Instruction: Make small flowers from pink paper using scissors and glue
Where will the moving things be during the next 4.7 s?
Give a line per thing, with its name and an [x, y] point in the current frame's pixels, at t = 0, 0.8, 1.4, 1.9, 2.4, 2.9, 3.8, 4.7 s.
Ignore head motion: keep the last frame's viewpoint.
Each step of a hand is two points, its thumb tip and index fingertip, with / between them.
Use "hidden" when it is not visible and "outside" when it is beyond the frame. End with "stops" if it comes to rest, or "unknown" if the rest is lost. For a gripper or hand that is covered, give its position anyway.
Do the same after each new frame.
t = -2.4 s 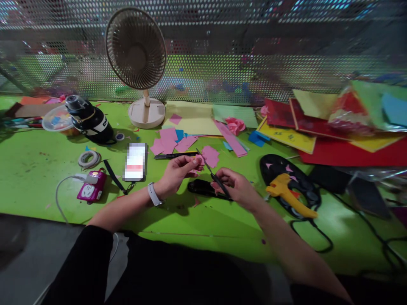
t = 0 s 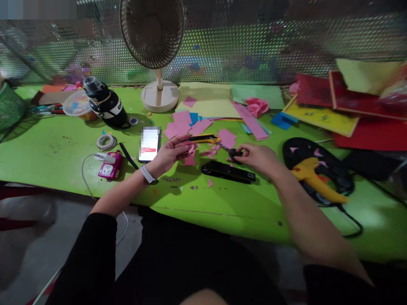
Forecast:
folded pink paper petals: [190, 147] [177, 142] [193, 152] [193, 154] [199, 160] [201, 160] stops
left hand: [190, 147]/[190, 138] [176, 137]/[175, 140] [191, 152]/[194, 151] [192, 153]/[188, 142] [196, 162]/[197, 152] [200, 162]/[197, 158] [199, 164]/[197, 163] [200, 164]/[196, 164]
right hand: [230, 159]/[236, 156] [190, 161]/[191, 161] [204, 158]/[195, 158] [197, 162]/[202, 156] [199, 164]/[196, 151] [205, 165]/[201, 152] stops

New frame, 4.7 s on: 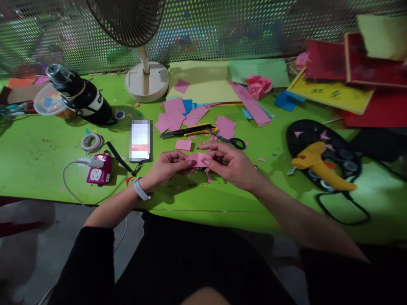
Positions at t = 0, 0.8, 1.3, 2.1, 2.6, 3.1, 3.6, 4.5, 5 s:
folded pink paper petals: [200, 160] [198, 159] [199, 159] [197, 152] [202, 163] [200, 162] stops
left hand: [195, 164]/[191, 163] [195, 165]/[190, 164] [195, 162]/[193, 162] [192, 153]/[190, 154] [206, 160]/[202, 162] stops
right hand: [202, 163]/[197, 151] [202, 160]/[197, 150] [203, 161]/[197, 149] [214, 149]/[210, 140] [208, 146]/[204, 139] [198, 142]/[195, 132] [194, 139]/[192, 126] [195, 139]/[191, 128] [198, 138]/[190, 130]

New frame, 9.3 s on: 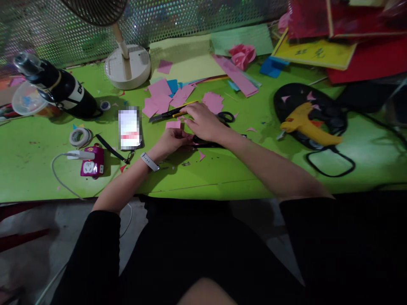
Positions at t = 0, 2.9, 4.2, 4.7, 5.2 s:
folded pink paper petals: [189, 141] [193, 131] [191, 114] [190, 109] [191, 106]
black stapler: [212, 142] [214, 137] [219, 131] stops
left hand: [194, 140]/[190, 140] [220, 113]/[221, 110] [183, 112]/[178, 114] [184, 107]/[181, 115] [187, 102]/[184, 108]

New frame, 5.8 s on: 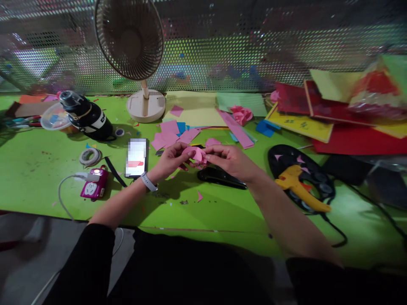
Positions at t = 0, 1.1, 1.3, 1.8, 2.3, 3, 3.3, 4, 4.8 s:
folded pink paper petals: [199, 156] [201, 159] [199, 162] [201, 164] [202, 165] [199, 168] [199, 172] [199, 177] [199, 157]
left hand: [195, 153]/[192, 153] [200, 169]/[202, 160] [202, 174]/[200, 164] [201, 160]/[204, 163] [201, 164]/[206, 163] [205, 175]/[199, 169] [203, 179]/[200, 170] [202, 186]/[206, 157] [197, 164]/[199, 148]
right hand: [202, 157]/[197, 157] [202, 162]/[195, 153] [201, 165]/[194, 155] [201, 167]/[195, 155] [201, 167]/[195, 157] [203, 163]/[197, 157] [202, 164]/[201, 160] [202, 169]/[206, 160] [203, 153]/[205, 148]

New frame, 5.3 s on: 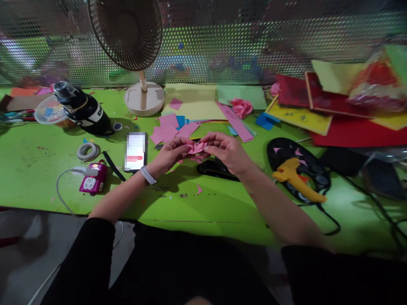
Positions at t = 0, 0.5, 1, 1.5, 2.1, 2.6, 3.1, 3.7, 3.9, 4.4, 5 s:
folded pink paper petals: [198, 148] [197, 148] [196, 148] [196, 149] [196, 149] [197, 147] [198, 146] [195, 147] [195, 147] [197, 143] [201, 141]
left hand: [191, 148]/[192, 146] [191, 148]/[192, 145] [190, 149]/[192, 145] [191, 149]/[191, 146] [192, 150]/[193, 146] [191, 148]/[191, 142] [193, 149]/[193, 141] [195, 149]/[197, 147] [196, 149]/[196, 149] [193, 149]/[194, 141] [191, 144]/[193, 132]
right hand: [200, 149]/[201, 144] [201, 149]/[200, 143] [200, 150]/[199, 144] [198, 152]/[200, 145] [199, 150]/[199, 145] [202, 146]/[200, 144] [202, 146]/[200, 143] [200, 150]/[193, 143] [198, 151]/[190, 143] [200, 148]/[197, 141] [205, 141]/[206, 138]

